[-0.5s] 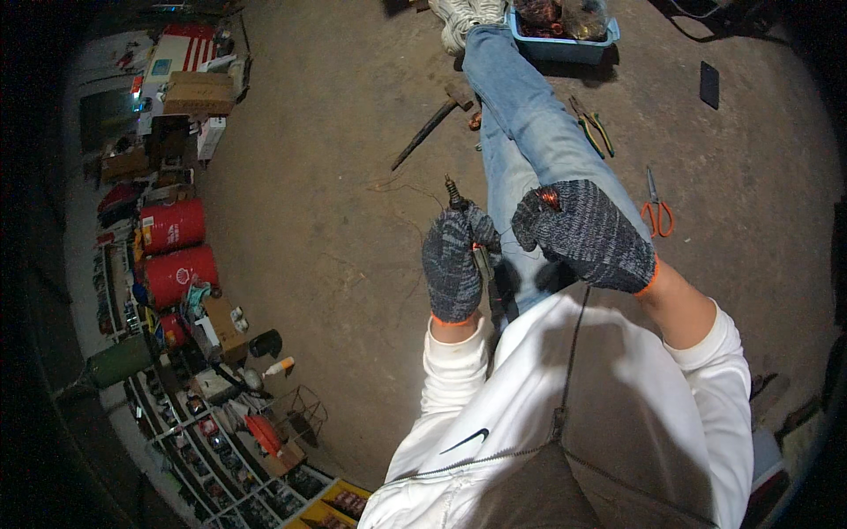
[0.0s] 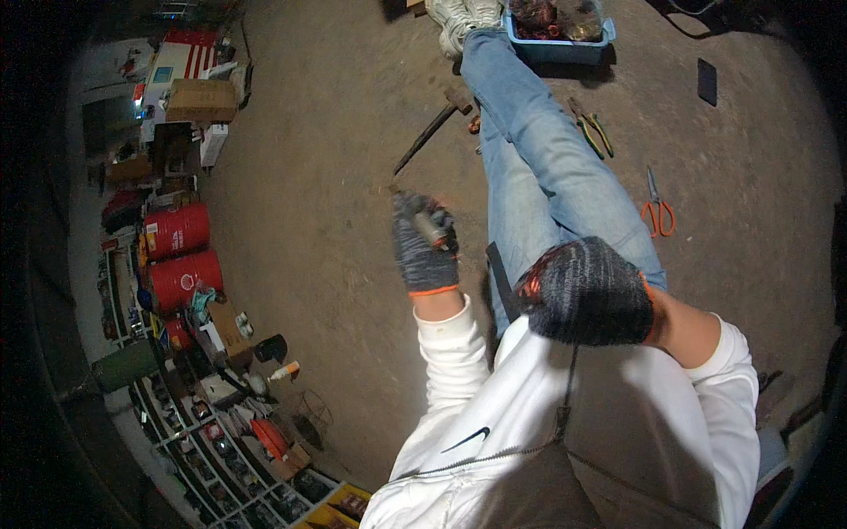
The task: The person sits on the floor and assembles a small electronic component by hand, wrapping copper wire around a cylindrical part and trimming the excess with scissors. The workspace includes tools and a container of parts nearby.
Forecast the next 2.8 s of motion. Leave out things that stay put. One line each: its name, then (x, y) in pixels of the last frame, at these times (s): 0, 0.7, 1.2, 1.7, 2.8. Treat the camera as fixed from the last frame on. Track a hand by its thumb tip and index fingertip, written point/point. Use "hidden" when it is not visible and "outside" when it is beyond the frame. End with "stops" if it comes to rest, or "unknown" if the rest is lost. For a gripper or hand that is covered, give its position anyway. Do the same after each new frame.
cylindrical motor armature: (426, 227) (412, 243) (404, 263) (475, 258) (329, 261)
bundle of copper wire: (531, 284) (583, 231) (615, 210) (663, 166) hidden
left hand: (405, 201)/(416, 208) (381, 209)/(395, 227) (396, 217)/(403, 240) (448, 229)/(456, 230) (321, 256)/(327, 259)
right hand: (546, 305)/(532, 290) (571, 276)/(558, 267) (585, 262)/(583, 249) (638, 208)/(633, 195) (713, 185)/(707, 172)

